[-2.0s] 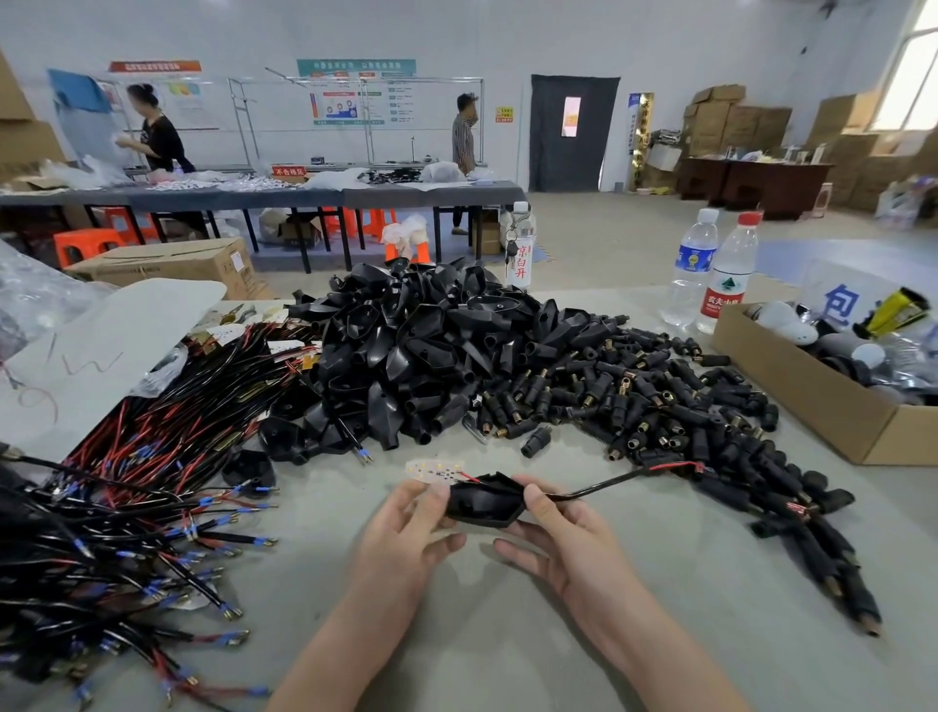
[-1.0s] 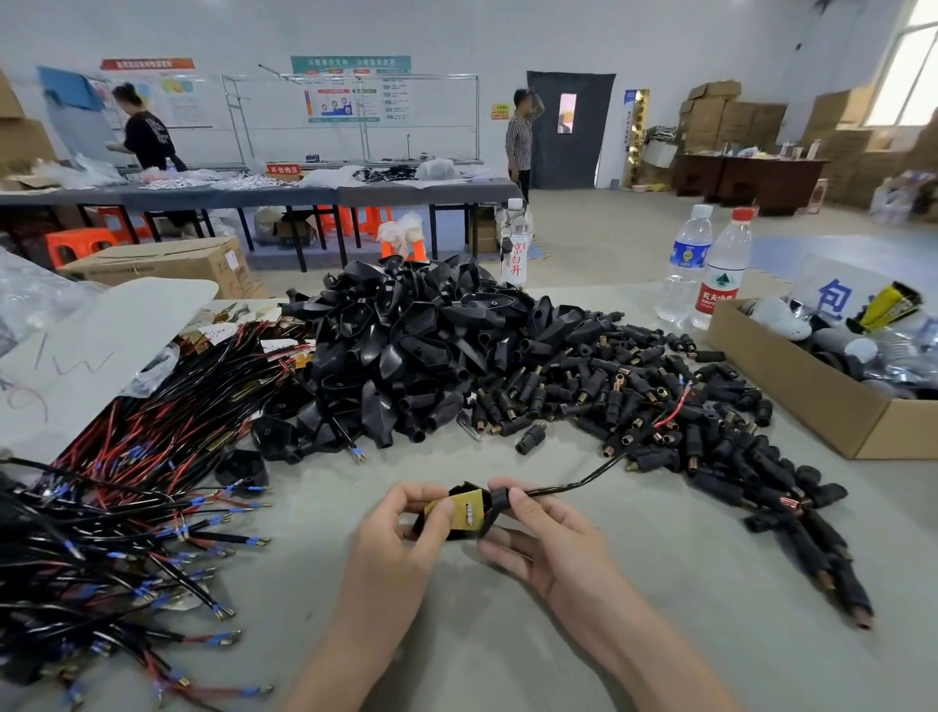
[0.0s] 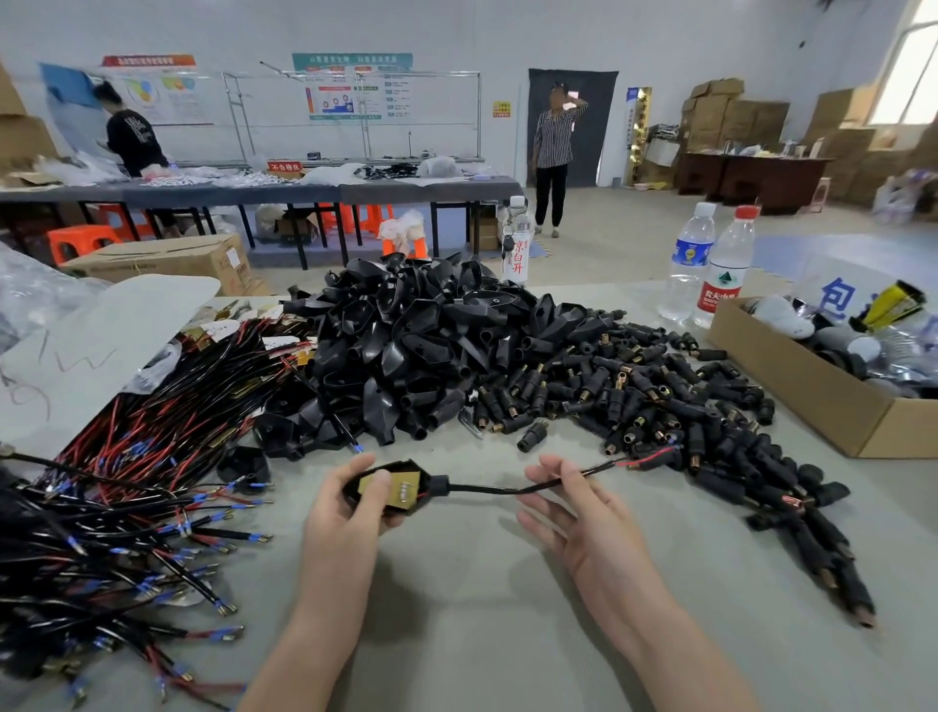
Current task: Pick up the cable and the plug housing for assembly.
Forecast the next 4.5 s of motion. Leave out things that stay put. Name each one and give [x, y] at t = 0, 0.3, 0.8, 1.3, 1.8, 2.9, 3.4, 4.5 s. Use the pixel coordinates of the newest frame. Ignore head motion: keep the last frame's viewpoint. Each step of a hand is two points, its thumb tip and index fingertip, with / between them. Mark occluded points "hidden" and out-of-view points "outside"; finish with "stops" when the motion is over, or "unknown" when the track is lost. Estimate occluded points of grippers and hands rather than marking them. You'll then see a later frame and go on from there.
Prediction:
black plastic plug housing: [396, 489] [356, 490] [365, 493] [306, 544] [279, 561] stops
black cable with yellow-backed board: [520, 490] [494, 492] [503, 489] [468, 515] [446, 562] [440, 561] [444, 562] [436, 547]
black threaded connector sleeve: hidden hidden hidden hidden hidden [573, 479] [569, 476] [518, 507]
left hand: [381, 474]/[380, 457] [333, 469]/[333, 458] [343, 470]/[342, 459] [397, 480]/[399, 449] [488, 521]/[490, 524] [487, 526]/[469, 558] [490, 533]/[471, 559] [474, 498]/[491, 522]
right hand: [560, 464]/[534, 462] [587, 460]/[560, 457] [600, 458]/[579, 451] [553, 461]/[523, 461] [487, 509]/[470, 492] [571, 473]/[557, 479] [562, 468]/[548, 472] [542, 480]/[519, 487]

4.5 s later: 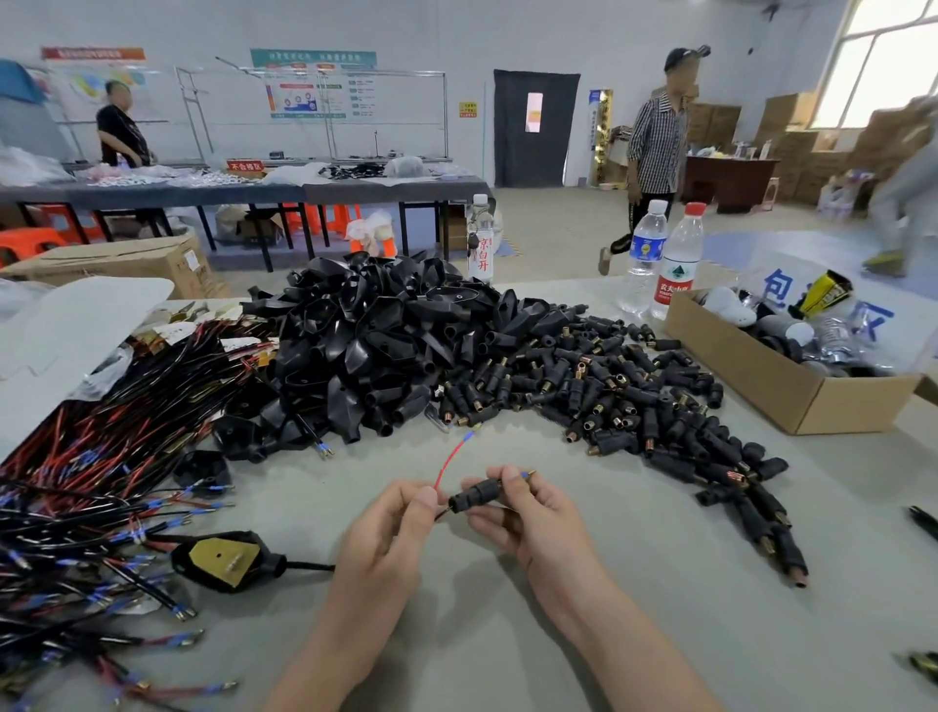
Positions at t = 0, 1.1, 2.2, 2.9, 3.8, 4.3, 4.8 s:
black plastic plug housing: [229, 561] [259, 553] [248, 561] [230, 558] [230, 558] [219, 555] [217, 556]
black cable with yellow-backed board: [396, 536] [413, 551] [393, 533] [398, 542] [385, 542] [399, 529] [408, 526]
black threaded connector sleeve: [478, 495] [489, 485] [488, 485] [476, 491] [466, 493] [467, 494] [452, 498]
left hand: [432, 486]/[450, 509] [405, 498]/[420, 518] [427, 514]/[425, 538] [438, 505]/[439, 512] [434, 503]/[433, 512] [426, 509]/[439, 516] [450, 521]/[441, 490]

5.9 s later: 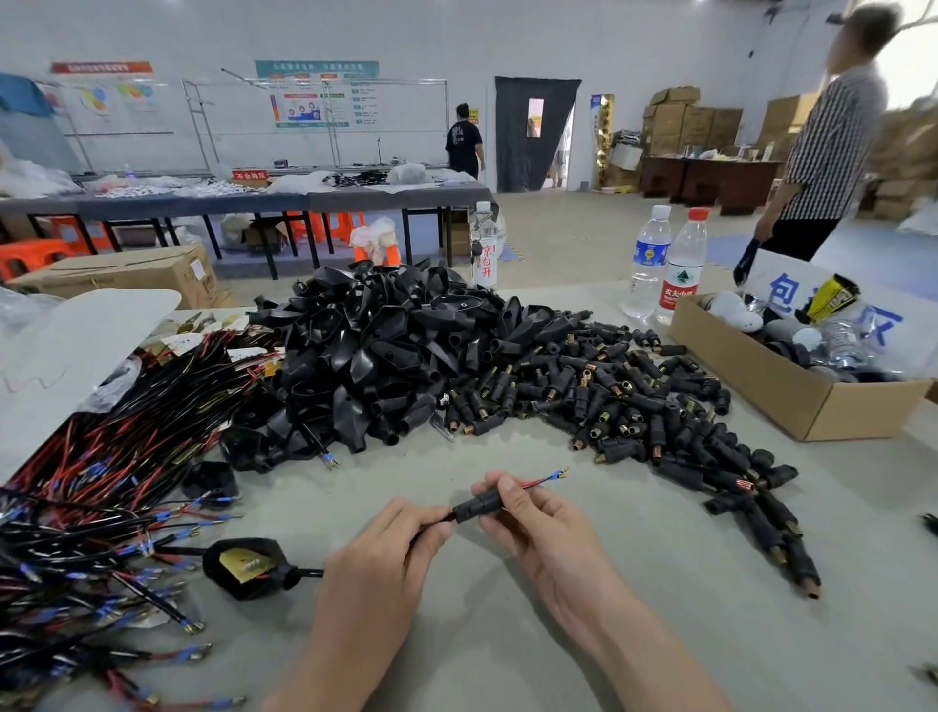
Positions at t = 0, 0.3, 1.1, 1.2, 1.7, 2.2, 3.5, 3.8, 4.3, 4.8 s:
black plastic plug housing: [251, 567] [252, 566] [270, 554] [272, 552] [311, 540] [312, 542] [327, 549] [419, 534] stops
black cable with yellow-backed board: [419, 534] [424, 536] [441, 524] [446, 519] [448, 524] [440, 520] [519, 483] [515, 489] [529, 490] [533, 473]
black threaded connector sleeve: [478, 505] [483, 507] [501, 499] [499, 497] [491, 510] [473, 509] [462, 515] [457, 514] stops
left hand: [448, 523]/[446, 523] [453, 533]/[445, 536] [439, 534]/[436, 527] [436, 527]/[435, 527] [442, 530]/[440, 528] [439, 525]/[441, 517] [446, 532]/[445, 514] [441, 532]/[438, 513] [433, 542]/[434, 526] [435, 544]/[432, 526]
right hand: [504, 483]/[481, 481] [508, 481]/[486, 483] [521, 475]/[502, 486] [521, 474]/[502, 485] [514, 474]/[478, 481] [499, 478]/[458, 486] [497, 477]/[458, 481] [521, 466]/[482, 480] [604, 443]/[572, 453] [482, 494]/[461, 496]

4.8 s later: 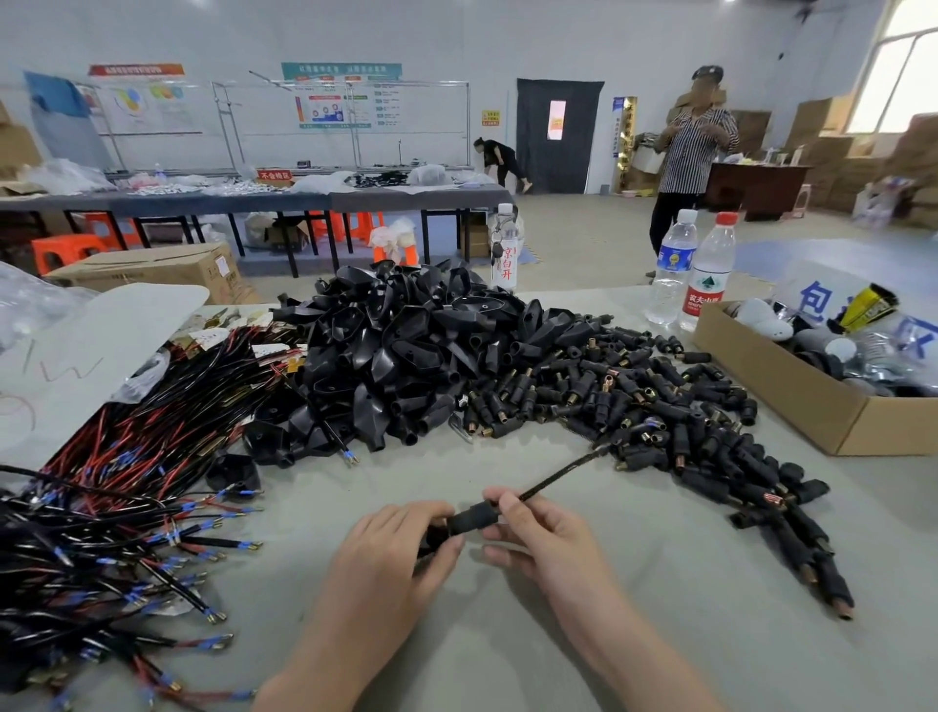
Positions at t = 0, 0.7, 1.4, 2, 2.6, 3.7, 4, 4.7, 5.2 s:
black plastic plug housing: [432, 537] [435, 530] [440, 541] [437, 544] [435, 541] [195, 549] outside hidden hidden
black cable with yellow-backed board: [554, 477] [573, 475] [582, 469] [588, 475] [601, 488] [418, 516] [183, 468] hidden hidden
black threaded connector sleeve: [473, 518] [495, 506] [497, 511] [487, 521] [475, 521] [252, 535] outside hidden hidden
left hand: [455, 544]/[451, 526] [457, 549]/[452, 513] [465, 555]/[464, 526] [466, 559]/[465, 533] [465, 555]/[465, 523] [222, 564]/[234, 522] outside [154, 455]/[168, 441] [313, 408]/[298, 440]
right hand: [502, 496]/[480, 497] [528, 485]/[507, 478] [533, 489]/[512, 475] [516, 499]/[494, 489] [522, 492]/[505, 484] [335, 516]/[305, 539] [27, 490]/[23, 511] [357, 486]/[335, 494] [407, 470]/[387, 462]

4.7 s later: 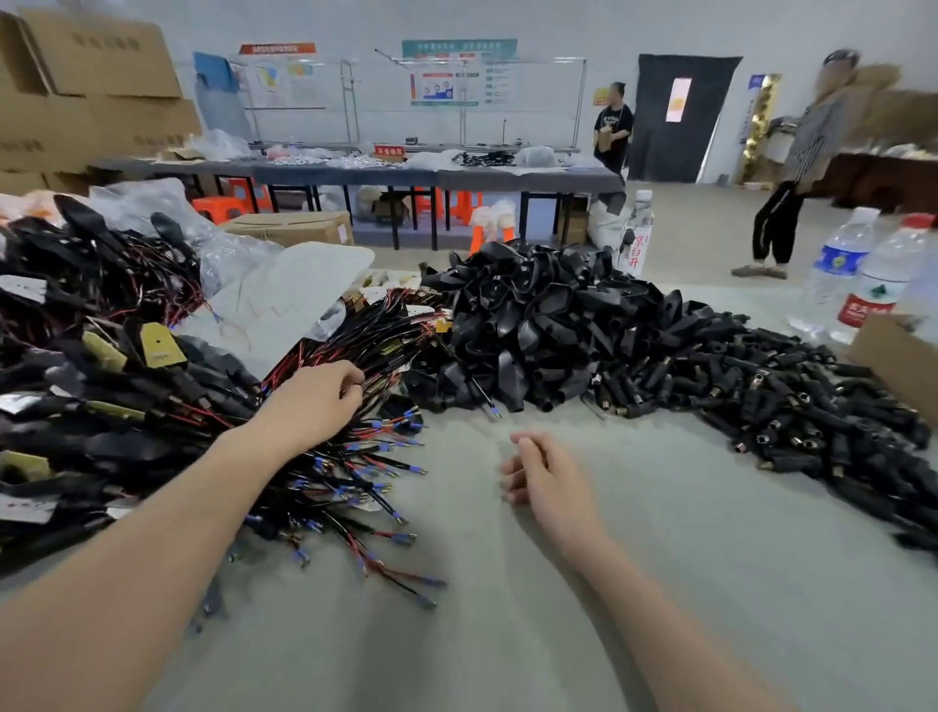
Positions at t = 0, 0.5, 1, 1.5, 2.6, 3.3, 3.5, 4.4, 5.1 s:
black cable with white board: [475, 388] [475, 388] [468, 354] [461, 315] [451, 131] [494, 413] [482, 410] [525, 423] [535, 427]
left hand: [356, 384]/[362, 375] [469, 367]/[457, 391] [474, 379]/[450, 361] [465, 292]/[461, 299] [461, 145]/[477, 142] [516, 415]/[522, 427] [505, 415]/[514, 418] [552, 421]/[562, 441] [567, 423]/[572, 434]
right hand: [521, 437]/[501, 441] [561, 432]/[543, 422] [565, 431]/[549, 421] [602, 414]/[588, 398] [588, 431]/[577, 414] [600, 428]/[586, 414] [601, 392]/[584, 375] [661, 464]/[678, 470] [658, 462]/[697, 455]

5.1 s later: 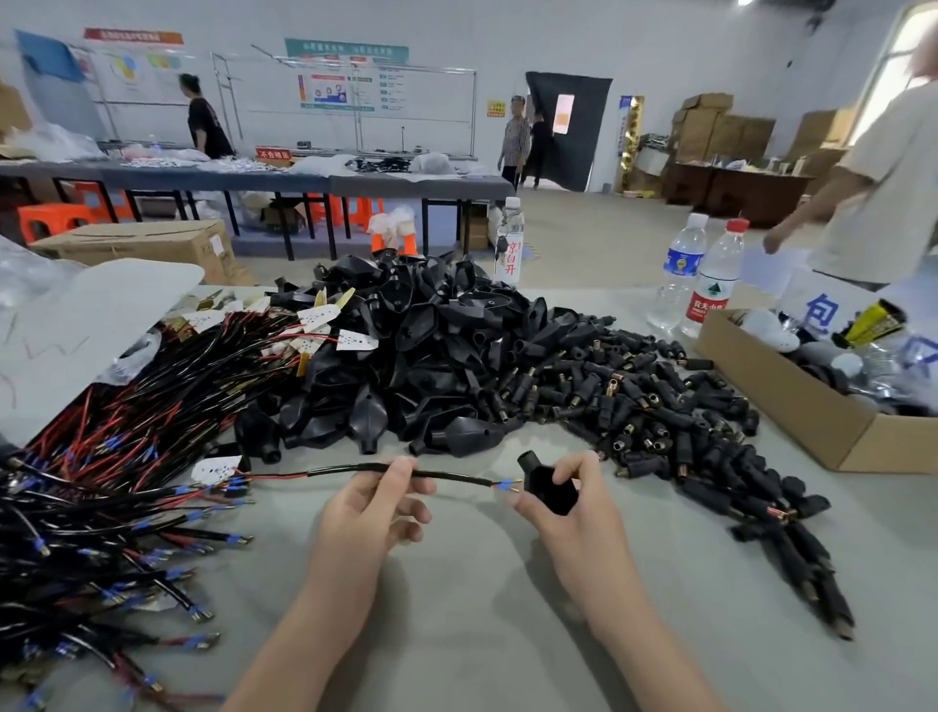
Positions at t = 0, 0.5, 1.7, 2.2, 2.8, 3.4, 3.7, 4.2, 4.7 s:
black cable with white board: [374, 468] [380, 474] [391, 497] [393, 507] [385, 471] [513, 433] [520, 449] [538, 468] [541, 472]
black plastic plug housing: [548, 487] [539, 499] [517, 497] [485, 497] [470, 482] [418, 458] [429, 463] [453, 472] [464, 482]
left hand: [405, 461]/[417, 471] [420, 471]/[433, 467] [445, 483]/[465, 463] [458, 492]/[476, 473] [460, 502]/[463, 466] [406, 468]/[411, 457] [414, 472]/[413, 464] [452, 496]/[447, 461] [455, 501]/[461, 482]
right hand: [508, 491]/[547, 478] [519, 503]/[517, 463] [530, 478]/[513, 470] [507, 490]/[504, 462] [524, 476]/[505, 466] [621, 451]/[609, 445] [635, 457]/[629, 443] [621, 445]/[589, 441] [553, 467]/[548, 457]

